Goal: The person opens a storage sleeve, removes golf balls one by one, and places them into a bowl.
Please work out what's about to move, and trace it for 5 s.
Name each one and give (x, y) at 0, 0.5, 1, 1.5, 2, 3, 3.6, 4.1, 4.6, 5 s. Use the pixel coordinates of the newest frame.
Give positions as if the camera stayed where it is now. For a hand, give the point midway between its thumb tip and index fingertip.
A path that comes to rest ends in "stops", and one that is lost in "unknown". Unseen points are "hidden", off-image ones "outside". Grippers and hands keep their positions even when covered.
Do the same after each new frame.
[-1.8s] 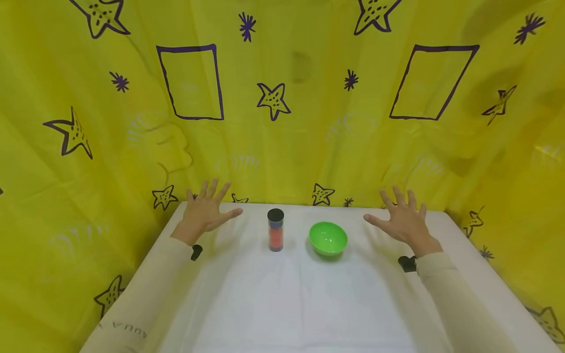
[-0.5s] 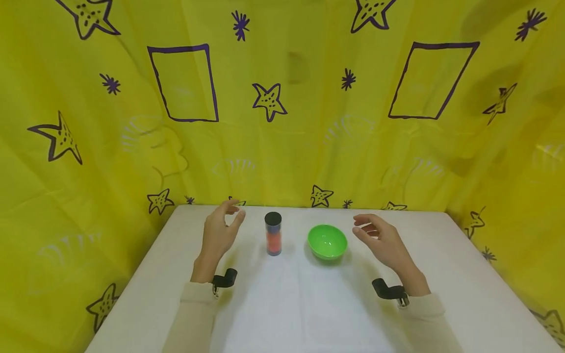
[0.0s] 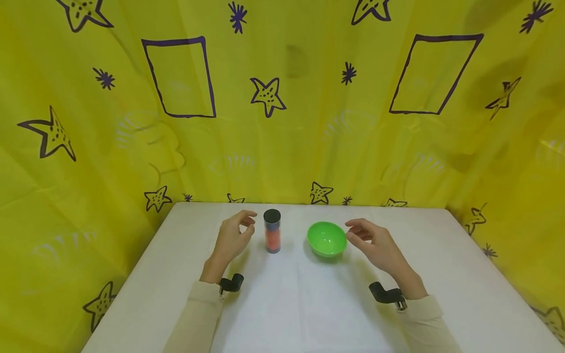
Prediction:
clear plastic storage sleeve: (273, 233) (273, 233) (275, 236) (280, 237) (290, 240) (296, 243) stops
black round cap: (272, 215) (272, 214) (275, 220) (286, 226) (304, 236) (320, 240) stops
blue golf ball: (272, 225) (273, 225) (275, 229) (283, 234) (295, 239) (310, 242) stops
orange golf ball: (273, 235) (273, 235) (275, 237) (279, 241) (284, 241) (294, 243) stops
left hand: (258, 221) (278, 235) (281, 236) (288, 239) (296, 243) (302, 247) stops
right hand: (350, 231) (327, 250) (319, 258) (316, 257) (317, 246) (322, 240) (324, 239) (323, 240) stops

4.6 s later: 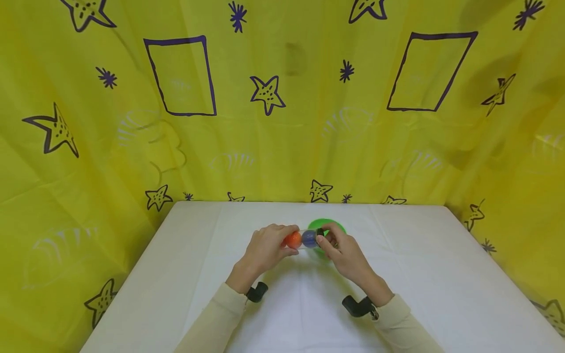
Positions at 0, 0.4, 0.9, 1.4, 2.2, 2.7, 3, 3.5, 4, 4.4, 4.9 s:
clear plastic storage sleeve: (297, 239) (296, 240) (294, 242) (290, 241) (285, 234) (281, 231) stops
black round cap: (320, 236) (318, 237) (317, 239) (315, 238) (317, 243) (312, 251) (311, 255) (303, 268) (301, 278) stops
blue golf ball: (310, 238) (308, 240) (306, 242) (303, 241) (296, 233) (292, 229) stops
orange golf ball: (294, 239) (293, 241) (291, 243) (288, 241) (281, 234) (277, 232) stops
left hand: (303, 243) (301, 245) (300, 248) (297, 247) (289, 239) (285, 236) stops
right hand: (322, 236) (320, 238) (318, 240) (316, 239) (320, 241) (316, 254) (313, 256) (307, 271) (304, 280) (306, 281) (306, 267)

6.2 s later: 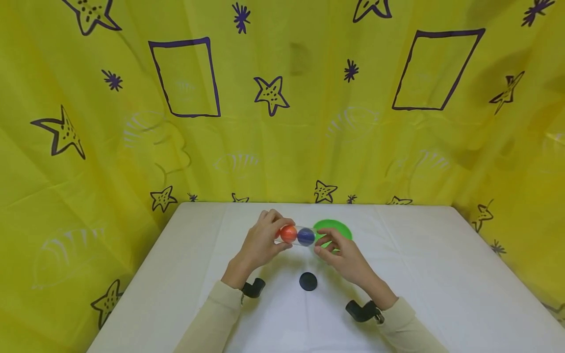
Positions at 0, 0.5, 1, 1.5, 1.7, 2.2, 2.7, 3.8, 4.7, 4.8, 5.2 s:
blue golf ball: (305, 236) (309, 237) (316, 238) (321, 238) (321, 238) (323, 237) (327, 235) (342, 227) (336, 222) (336, 223) (334, 228)
orange golf ball: (289, 233) (293, 235) (299, 236) (302, 235) (303, 235) (301, 234) (288, 232) (286, 230) stops
right hand: (319, 242) (319, 242) (321, 241) (323, 241) (322, 240) (325, 240) (332, 237) (347, 228) (342, 221) (341, 223) (341, 228)

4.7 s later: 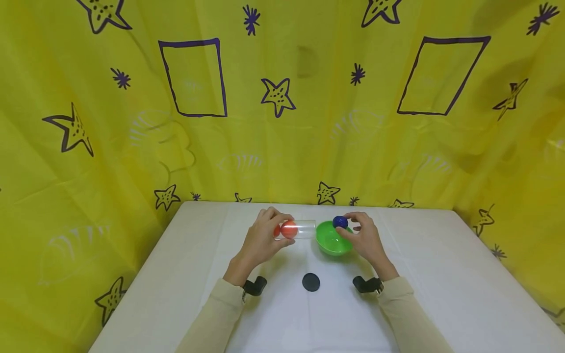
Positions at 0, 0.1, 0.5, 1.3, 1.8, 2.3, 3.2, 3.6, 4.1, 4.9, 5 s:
blue golf ball: (340, 224) (340, 224) (338, 229) (336, 236) (339, 240) stops
orange golf ball: (289, 229) (289, 229) (289, 229) (290, 229) (289, 230) (289, 229) (289, 230) (297, 231) (312, 232) (319, 233) (319, 233)
orange golf ball: (277, 230) (277, 230) (277, 230) (278, 230) (277, 230) (276, 230) (276, 230) (279, 230) (288, 230) (302, 231) (302, 231)
right hand: (345, 223) (345, 224) (344, 229) (343, 236) (347, 229) (335, 229) (318, 236) stops

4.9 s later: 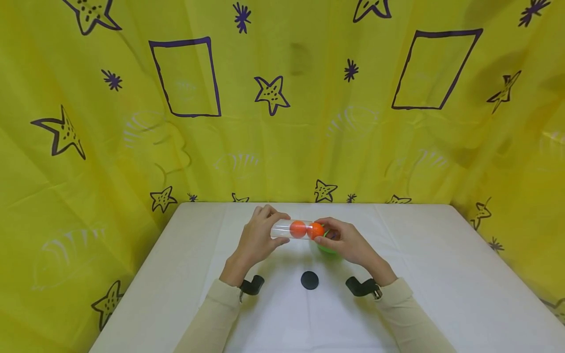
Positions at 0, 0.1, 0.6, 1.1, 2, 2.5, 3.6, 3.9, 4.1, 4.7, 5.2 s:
orange golf ball: (316, 230) (316, 230) (318, 230) (323, 227) (336, 219) (339, 221) (331, 232) (328, 234) (327, 235) stops
orange golf ball: (298, 229) (298, 229) (295, 229) (282, 228) (273, 229) stops
right hand: (319, 234) (319, 234) (320, 233) (326, 230) (340, 223) (343, 224) (336, 233) (333, 237) (332, 238) (331, 239) (335, 235)

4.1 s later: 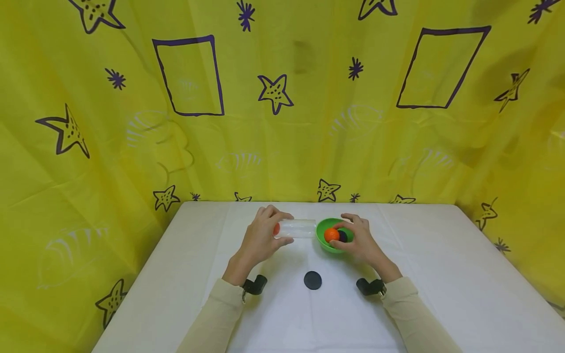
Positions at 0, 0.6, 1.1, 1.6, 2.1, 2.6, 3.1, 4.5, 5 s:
orange golf ball: (276, 228) (276, 229) (276, 229) (277, 229) (279, 230) (279, 230) (282, 230) (316, 233) (321, 232)
right hand: (335, 238) (335, 239) (338, 235) (339, 225) (325, 234) stops

